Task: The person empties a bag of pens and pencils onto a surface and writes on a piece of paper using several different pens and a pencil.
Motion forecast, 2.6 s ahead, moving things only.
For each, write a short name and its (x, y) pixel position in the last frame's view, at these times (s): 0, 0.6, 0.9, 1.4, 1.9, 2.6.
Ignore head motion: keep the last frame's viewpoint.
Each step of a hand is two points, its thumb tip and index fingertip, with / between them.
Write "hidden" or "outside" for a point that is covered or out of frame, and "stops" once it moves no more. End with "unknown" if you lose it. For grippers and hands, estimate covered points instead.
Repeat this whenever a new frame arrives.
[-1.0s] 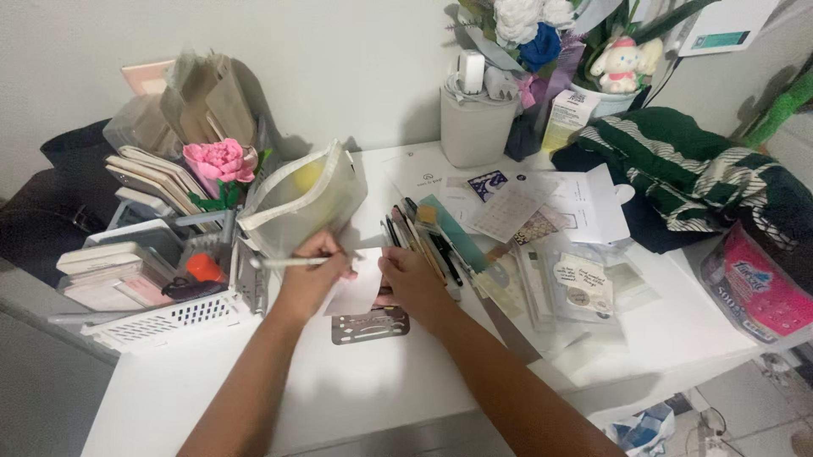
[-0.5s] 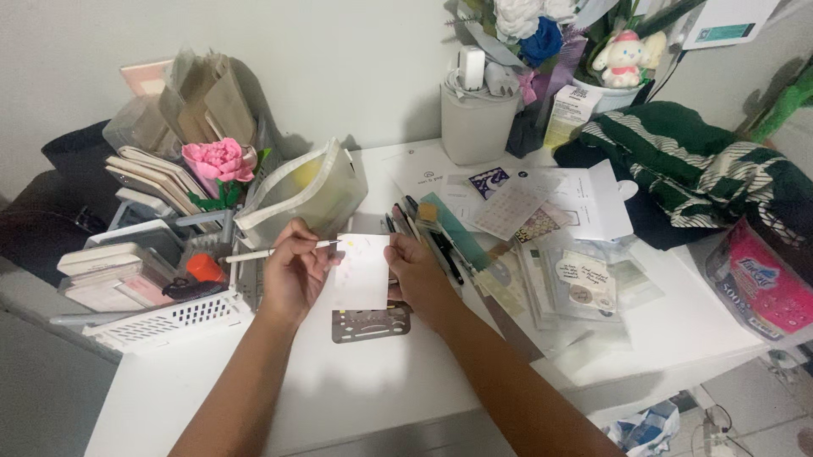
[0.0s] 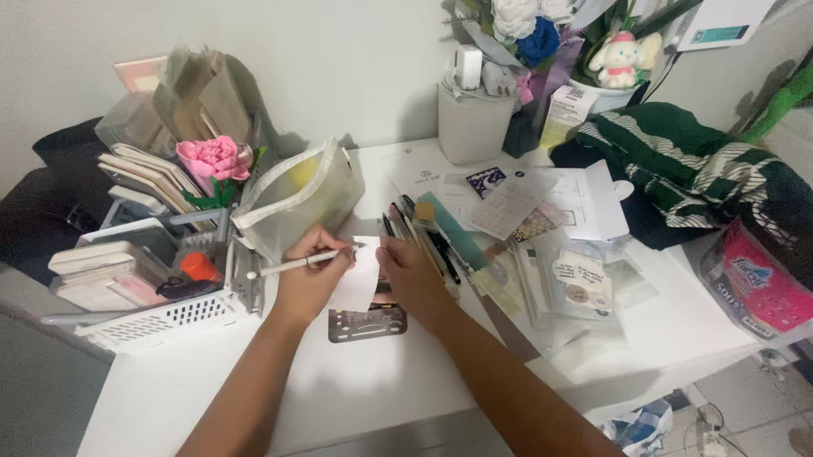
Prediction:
white mechanical pencil: (302, 261) (299, 246) (324, 246) (334, 229) (329, 235) hidden
small pale pink note paper: (358, 277) (365, 278) (366, 304) stops
left hand: (351, 254)/(343, 253) (336, 240)/(333, 239) (352, 245)/(352, 241) (316, 222)/(335, 216) (310, 220)/(319, 228) (286, 173)/(275, 167)
right hand: (377, 252)/(365, 257) (385, 251)/(390, 222) (372, 248)/(375, 245) (373, 245)/(381, 244) (373, 251)/(379, 242) (429, 219)/(424, 203)

